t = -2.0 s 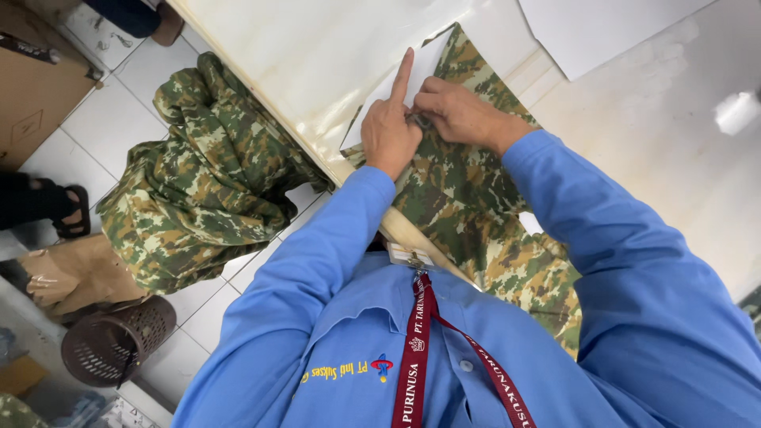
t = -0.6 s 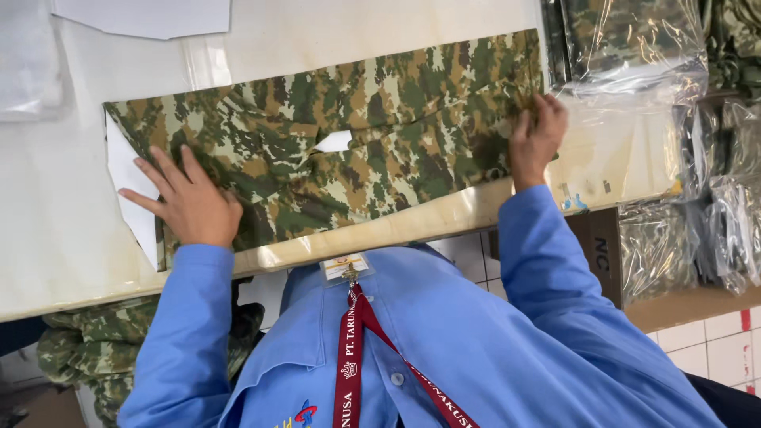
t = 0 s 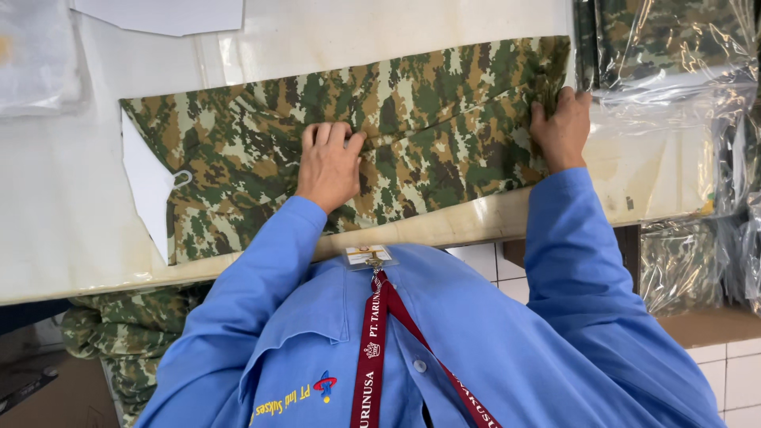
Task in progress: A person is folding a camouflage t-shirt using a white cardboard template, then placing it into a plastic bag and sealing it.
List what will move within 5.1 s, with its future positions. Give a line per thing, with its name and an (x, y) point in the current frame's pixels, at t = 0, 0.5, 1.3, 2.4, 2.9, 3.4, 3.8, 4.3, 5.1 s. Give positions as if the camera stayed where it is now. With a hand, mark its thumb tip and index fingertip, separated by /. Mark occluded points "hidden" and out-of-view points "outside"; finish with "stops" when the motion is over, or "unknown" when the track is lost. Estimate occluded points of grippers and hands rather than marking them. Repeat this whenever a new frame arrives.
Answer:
camouflage t-shirt: (354, 143) (359, 146) (216, 172) (375, 117) (388, 120) (386, 128) (388, 122) (376, 136) (324, 147)
white cardboard template: (145, 184) (145, 184) (129, 182) (361, 219) (360, 218) (355, 219) (360, 221) (382, 247) hidden
left hand: (357, 166)/(363, 140) (360, 164)/(368, 154) (23, 256)/(134, 211) (331, 273)/(340, 248) (300, 189)/(284, 179) (289, 189)/(275, 179) (279, 189)/(275, 176) (289, 243)/(286, 237) (184, 242)/(195, 234)
right hand: (537, 113)/(560, 110) (543, 104)/(565, 78) (90, 222)/(43, 161) (394, 152)/(393, 99) (424, 213)/(428, 216) (436, 214)/(431, 221) (429, 229)/(437, 235) (449, 211)/(457, 201) (347, 176)/(369, 186)

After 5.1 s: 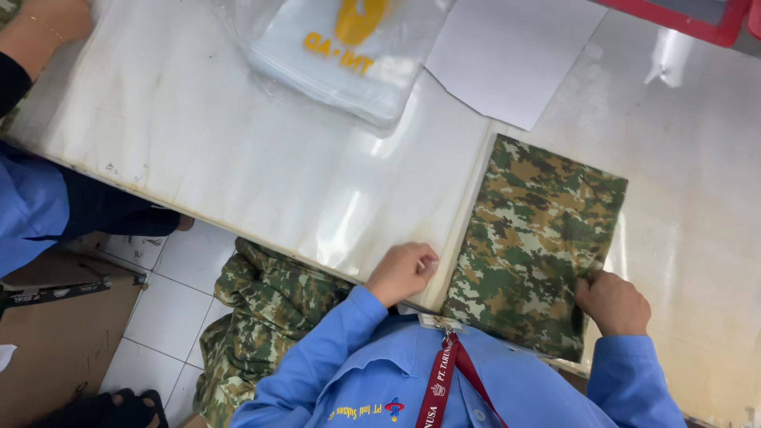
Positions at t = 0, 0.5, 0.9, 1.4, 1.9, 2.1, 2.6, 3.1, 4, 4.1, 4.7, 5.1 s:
clear plastic bag with yellow logo: (351, 36) (361, 35) (363, 30) (334, 32) (394, 183) (396, 180) (525, 237) (614, 278) (665, 310) (662, 309) (654, 294) (678, 256)
left hand: (433, 272)/(438, 269) (305, 63)/(300, 48) (310, 73)/(303, 32) (300, 108)/(276, 67) (412, 252)/(405, 239) (323, 243)/(361, 221) (490, 312)/(484, 267) (544, 314)/(560, 285) (601, 284)/(584, 295) (593, 284)/(581, 297) (622, 293)/(600, 304) (548, 275)/(545, 296)
right hand: (585, 289)/(591, 303) (417, 224)/(425, 191) (416, 221)/(425, 188) (416, 226)/(425, 195) (543, 246)/(538, 214) (598, 280)/(590, 255) (588, 300)/(589, 291) (693, 344)/(671, 305) (600, 311)/(624, 321) (604, 303)/(635, 323) (613, 305)/(611, 310) (599, 283)/(656, 244)

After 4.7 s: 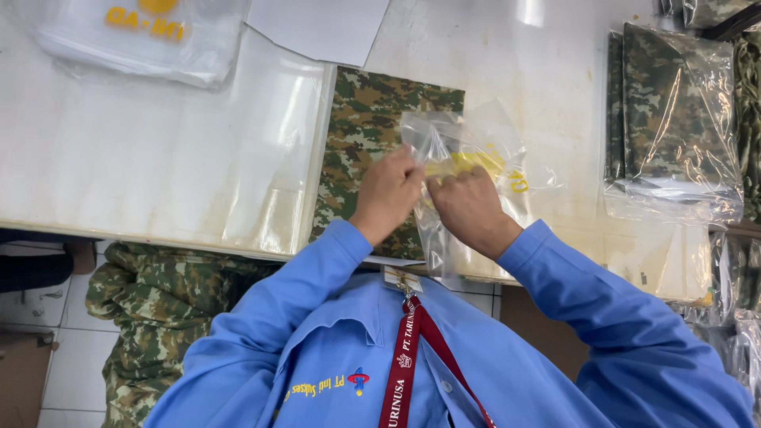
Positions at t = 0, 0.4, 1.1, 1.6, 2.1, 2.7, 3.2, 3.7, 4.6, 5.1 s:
camouflage t-shirt: (386, 160) (386, 160) (386, 160) (397, 181) (398, 179) (398, 179) (421, 175) (423, 178) (394, 178) (385, 180)
clear plastic bag with yellow logo: (470, 172) (478, 137) (414, 118) (439, 170) (443, 101) (348, 50) (345, 53) (330, 68) (352, 55) (371, 67)
left hand: (425, 172)/(420, 190) (377, 180)/(381, 201) (364, 226)/(370, 185) (366, 230)/(377, 183) (369, 122)/(353, 151) (385, 180)/(387, 128) (375, 166)/(378, 154) (439, 120)/(431, 82) (440, 122)/(438, 127) (313, 152)/(312, 151)
right hand: (442, 194)/(442, 198) (426, 177)/(448, 122) (374, 239)/(375, 196) (393, 263)/(405, 227) (472, 139)/(554, 138) (403, 124)/(402, 82) (417, 144)/(416, 112) (458, 134)/(460, 132) (439, 129)/(442, 117) (451, 144)/(454, 140)

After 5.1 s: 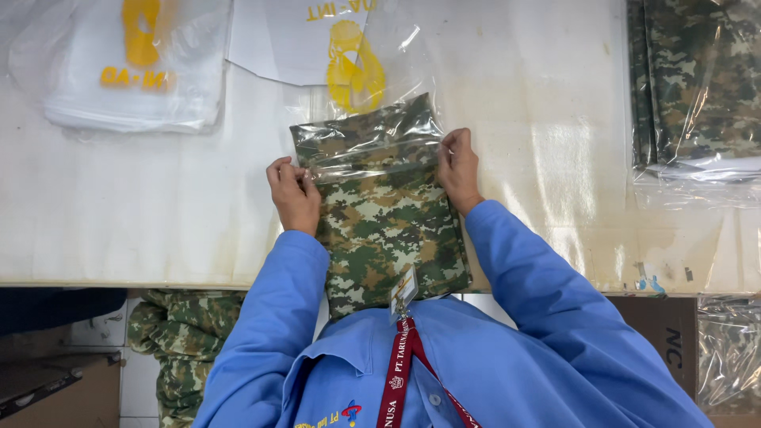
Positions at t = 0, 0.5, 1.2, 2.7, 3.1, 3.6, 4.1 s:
camouflage t-shirt: (380, 208) (380, 208) (378, 182) (748, 58) (738, 64) hidden hidden
white cardboard template: hidden hidden (396, 268) (703, 159) hidden hidden hidden
clear plastic bag with yellow logo: (357, 77) (380, 182) (385, 186) (737, 77) (733, 78) hidden hidden
left hand: (302, 181)/(299, 182) (316, 291)/(311, 301) (335, 293)/(334, 254) (445, 228)/(421, 199) (436, 236)/(407, 209) (420, 268)/(406, 251) (241, 375)/(216, 396)
right hand: (447, 151)/(450, 146) (466, 276)/(468, 271) (435, 246)/(440, 243) outside outside (429, 243)/(422, 224) (302, 344)/(294, 348)

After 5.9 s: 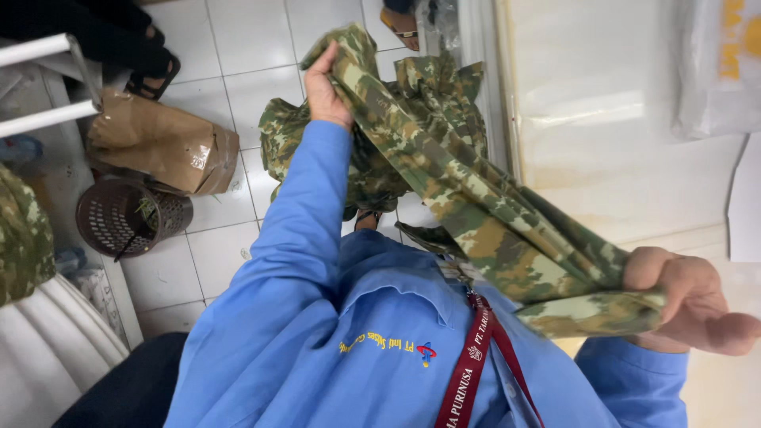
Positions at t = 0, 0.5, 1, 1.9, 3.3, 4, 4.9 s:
camouflage t-shirt: (476, 202) (582, 198) (698, 194) (602, 190) (693, 123) (544, 183) (567, 179)

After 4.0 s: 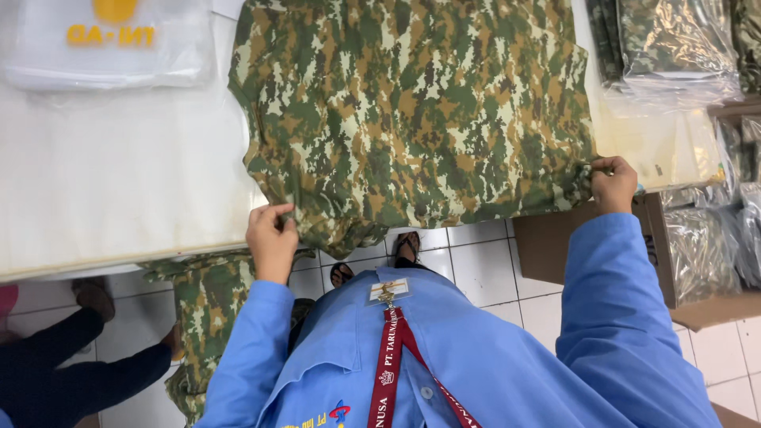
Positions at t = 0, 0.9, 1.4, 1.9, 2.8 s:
camouflage t-shirt: (416, 113) (417, 116) (413, 116) (404, 97) (402, 82)
left hand: (288, 228)/(289, 214) (314, 149)/(289, 135) (308, 102)/(263, 77) (354, 27)/outside (321, 24)/outside
right hand: (603, 182)/(600, 171) (532, 131)/(551, 116) (518, 68)/(537, 47) outside outside

